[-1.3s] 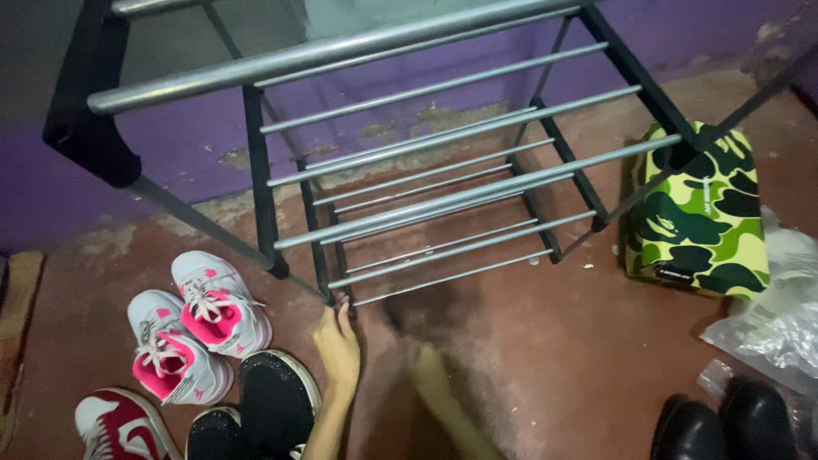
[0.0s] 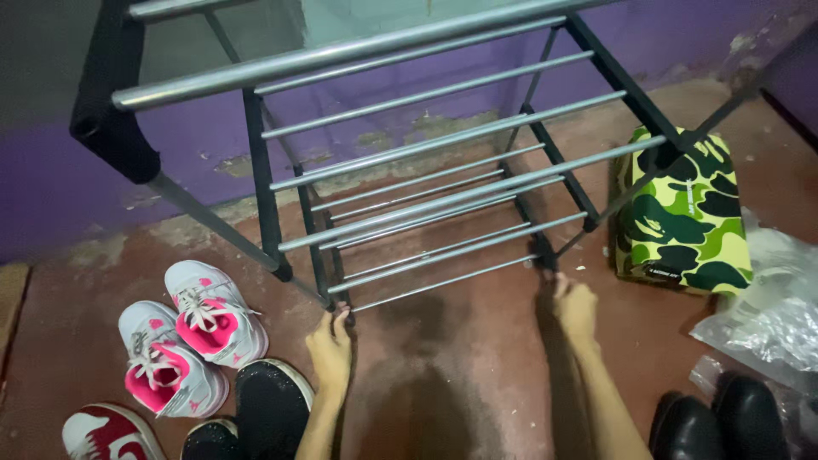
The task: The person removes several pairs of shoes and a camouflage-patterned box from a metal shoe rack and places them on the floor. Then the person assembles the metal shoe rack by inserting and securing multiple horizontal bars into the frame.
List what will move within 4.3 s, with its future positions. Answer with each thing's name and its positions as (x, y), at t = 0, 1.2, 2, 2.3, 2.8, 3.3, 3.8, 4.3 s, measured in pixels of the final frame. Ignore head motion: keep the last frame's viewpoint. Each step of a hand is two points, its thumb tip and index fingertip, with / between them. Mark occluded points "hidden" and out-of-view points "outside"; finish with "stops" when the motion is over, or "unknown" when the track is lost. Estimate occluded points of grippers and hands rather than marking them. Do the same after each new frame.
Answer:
small black brush: (544, 253) (364, 280) (366, 282) (389, 276) (520, 225) (398, 247) (413, 248) (444, 266)
left hand: (339, 314)/(342, 303) (334, 315)/(337, 305) (338, 320)/(340, 311) (336, 322)/(337, 312) (337, 319)/(338, 308) (337, 315)/(339, 308) (344, 320)/(346, 315) (332, 366)/(343, 371)
right hand: (556, 278)/(558, 289) (404, 299)/(411, 315) (381, 297)/(386, 308) (413, 295)/(417, 300) (522, 239)/(517, 251) (403, 257)/(409, 265) (430, 257)/(442, 274) (469, 280)/(485, 292)

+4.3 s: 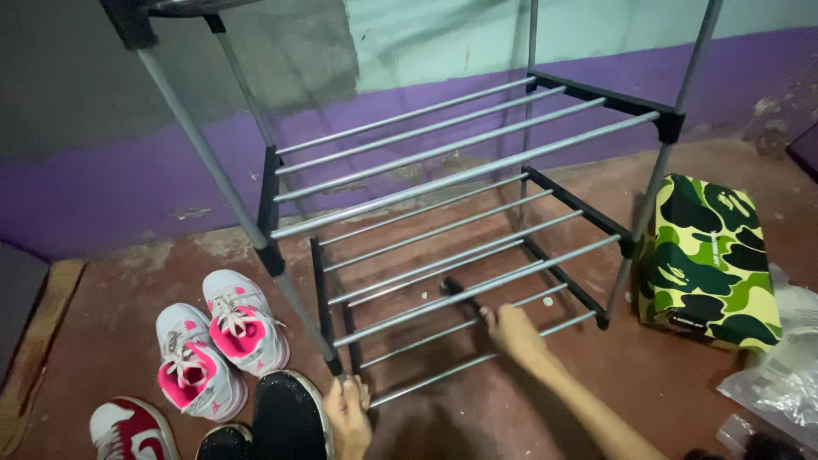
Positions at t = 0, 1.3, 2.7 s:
metal shoe rack: (441, 217) (452, 234) (493, 247)
small black brush: (461, 295) (414, 297) (539, 453)
left hand: (348, 379)/(359, 386) (339, 369)/(305, 347) (346, 368)/(316, 336)
right hand: (485, 310)/(499, 324) (436, 309)/(447, 305) outside

